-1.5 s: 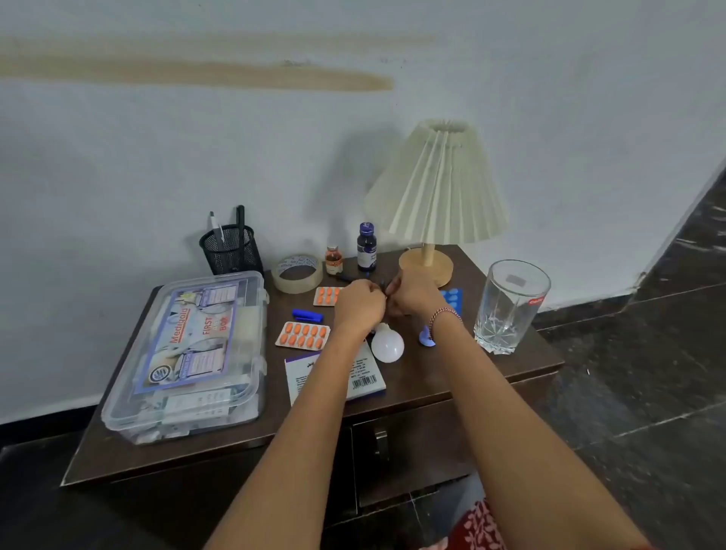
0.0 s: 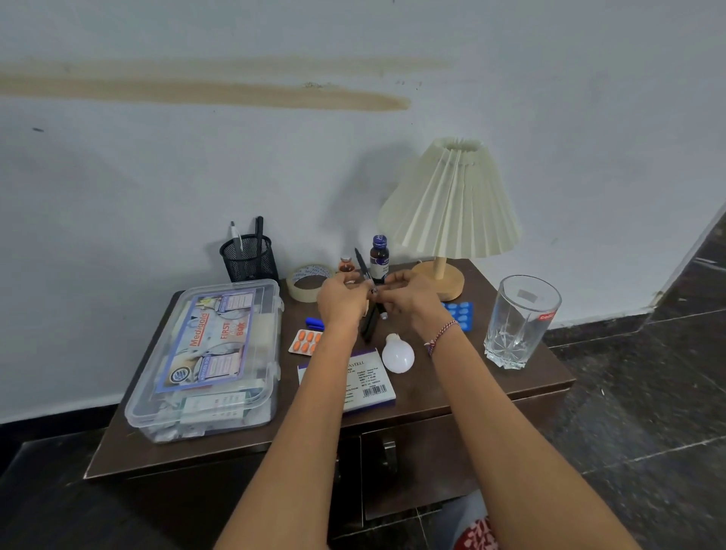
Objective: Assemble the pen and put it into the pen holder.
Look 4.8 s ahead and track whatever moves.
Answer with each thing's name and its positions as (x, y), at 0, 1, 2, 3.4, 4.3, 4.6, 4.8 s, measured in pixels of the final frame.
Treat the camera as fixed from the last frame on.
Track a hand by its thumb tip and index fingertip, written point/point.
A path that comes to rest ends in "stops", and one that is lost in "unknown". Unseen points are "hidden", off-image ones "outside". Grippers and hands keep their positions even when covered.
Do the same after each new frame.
black pen with dark tip: (366, 276) (273, 273) (316, 276) (322, 282) (334, 302) stops
bright blue pen cap: (314, 324) (314, 324) (357, 241) (353, 248) (357, 258) (355, 258) (349, 261)
left hand: (369, 282)/(362, 275) (280, 272)/(269, 268) (312, 291)/(306, 279) (315, 292)/(313, 278) (333, 294)/(340, 281) (332, 296)/(341, 282) (339, 299)/(340, 293)
right hand: (370, 299)/(383, 284) (325, 321)/(316, 305) (358, 240)/(362, 227) (356, 238)/(361, 229) (340, 245)/(353, 239) (344, 251)/(350, 235) (339, 253)/(345, 235)

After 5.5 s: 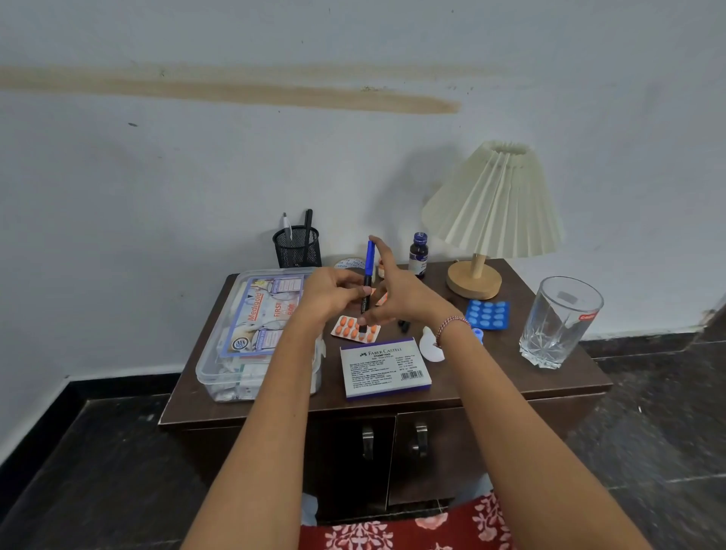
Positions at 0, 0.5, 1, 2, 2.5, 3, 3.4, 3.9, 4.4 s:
black pen with dark tip: (366, 295) (366, 286) (363, 275) (294, 228) (297, 241) stops
bright blue pen cap: (370, 257) (369, 246) (364, 239) (295, 202) (293, 221) stops
left hand: (367, 294)/(365, 284) (367, 281)/(367, 271) (363, 271)/(361, 262) (285, 193)/(290, 210) (283, 198)/(289, 216) (296, 201)/(306, 213) (347, 243)/(353, 247) (387, 293)/(393, 288) (397, 298)/(397, 290)
right hand: (361, 321)/(371, 236) (357, 298)/(368, 224) (354, 290)/(363, 218) (304, 217)/(296, 193) (304, 233)/(294, 208) (318, 218)/(312, 203) (370, 250)/(366, 239) (420, 292)/(415, 288) (415, 303)/(413, 297)

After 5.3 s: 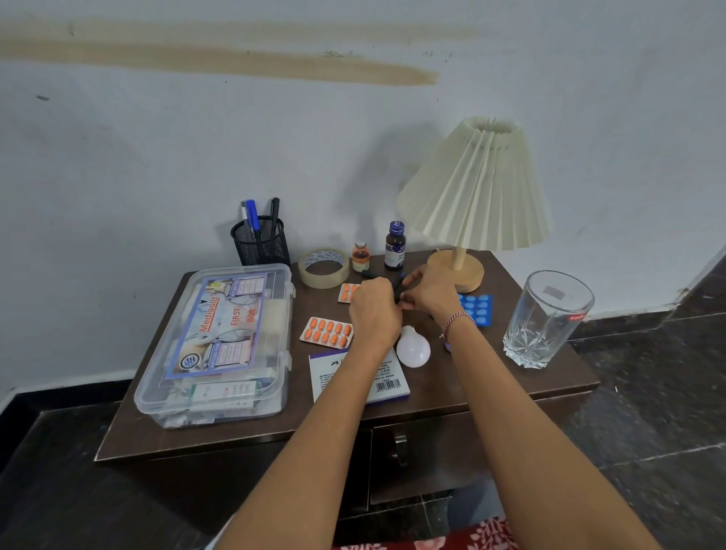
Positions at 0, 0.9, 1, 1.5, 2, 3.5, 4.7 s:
black pen with light blue tip: (398, 289) (369, 271) (368, 271) (352, 274) (350, 280) (342, 290) (263, 198)
dark navy pen cap: hidden hidden hidden (391, 251) (391, 250) (347, 246) (263, 168)
left hand: (397, 296)/(391, 292) (370, 285)/(363, 277) (369, 285)/(362, 277) (339, 291)/(341, 279) (329, 293)/(333, 278) (348, 278)/(340, 274) (248, 198)/(261, 182)
right hand: (402, 301)/(404, 287) (431, 292)/(434, 277) (429, 295)/(432, 281) (393, 251)/(395, 240) (402, 246)/(405, 233) (340, 290)/(348, 220) (269, 177)/(265, 155)

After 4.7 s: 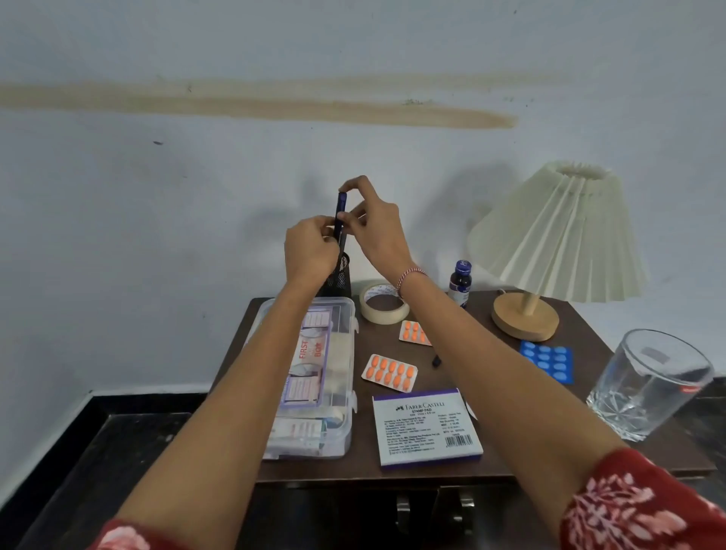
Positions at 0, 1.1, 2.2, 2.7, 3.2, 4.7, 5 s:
black pen with light blue tip: (337, 236) (333, 269) stops
dark navy pen cap: (340, 208) (336, 245) stops
black pen with blue tip: (437, 361) (437, 361) (437, 361) (437, 361) (471, 346) (416, 311) (415, 314)
left hand: (323, 235)/(336, 220) (325, 242)/(333, 245) (435, 330)/(444, 337) (445, 336)/(453, 343) (447, 334)/(451, 323) (409, 304)/(399, 300) (408, 307)/(399, 301)
right hand: (346, 216)/(343, 196) (342, 242)/(340, 231) (465, 332)/(459, 326) (455, 345)/(456, 339) (448, 339)/(464, 330) (453, 321)/(439, 309) (463, 321)/(462, 310)

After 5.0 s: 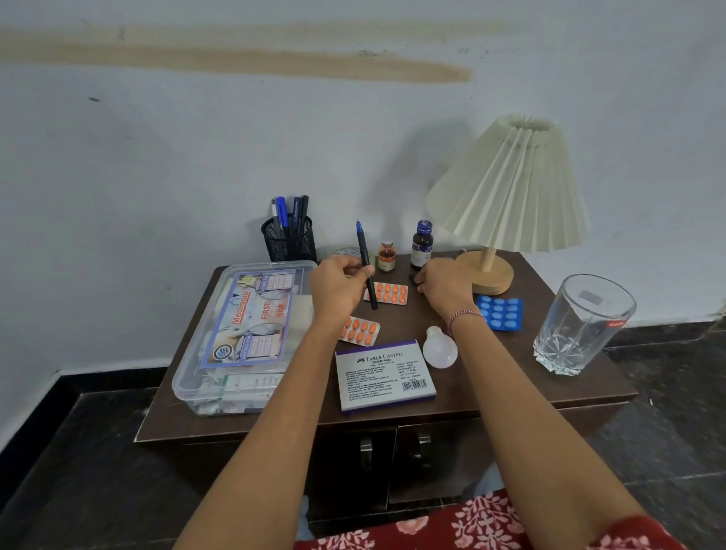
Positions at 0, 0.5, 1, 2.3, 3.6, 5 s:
black pen with blue tip: (366, 265) (365, 267) (365, 253) (364, 262) (351, 284) (298, 204)
black pen cap: (416, 279) (396, 261) (380, 235) (387, 234) (359, 239) (298, 167)
left hand: (369, 265)/(361, 261) (369, 265)/(360, 262) (364, 263)/(356, 257) (358, 269)/(354, 257) (360, 268)/(350, 260) (294, 184)/(295, 182)
right hand: (424, 279)/(424, 269) (402, 266)/(398, 258) (392, 237)/(384, 228) (401, 221)/(394, 205) (344, 297)/(362, 218) (301, 189)/(302, 182)

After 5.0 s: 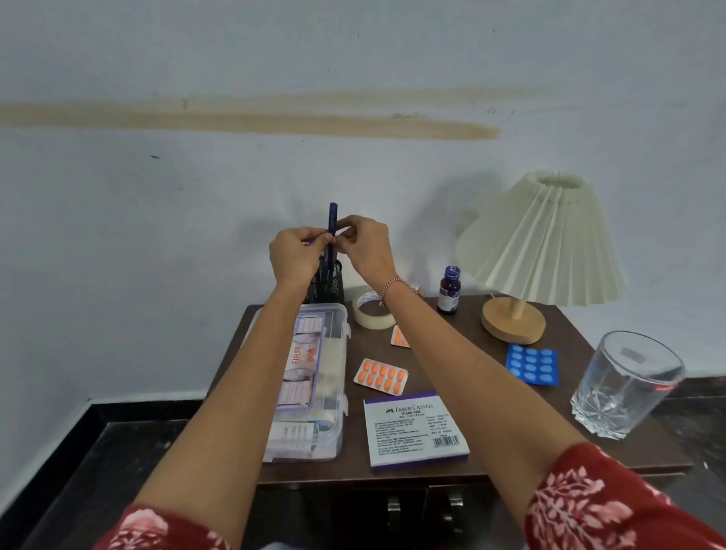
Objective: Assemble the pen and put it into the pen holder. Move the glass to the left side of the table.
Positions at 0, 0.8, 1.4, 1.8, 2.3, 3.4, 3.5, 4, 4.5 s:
black pen with blue tip: (330, 252) (333, 275) (335, 278) hidden hidden hidden hidden hidden hidden
black pen cap: (332, 218) (334, 249) (335, 251) hidden hidden hidden hidden hidden hidden
clear drinking glass: (622, 386) (622, 386) (622, 386) (622, 386) (622, 386) (625, 394) (629, 398) (570, 347) (392, 296)
left hand: (328, 233)/(328, 231) (325, 243)/(329, 260) (324, 244)/(334, 256) (359, 255)/(368, 270) (476, 295)/(490, 311) (625, 359)/(579, 342) (624, 357)/(603, 362) (546, 301)/(535, 340) (365, 253)/(360, 286)
right hand: (334, 238)/(335, 230) (330, 255)/(337, 262) (348, 250)/(353, 248) (383, 250)/(385, 248) (517, 280)/(506, 277) (679, 369)/(671, 385) (682, 371)/(678, 388) (630, 311)/(623, 330) (436, 255)/(432, 273)

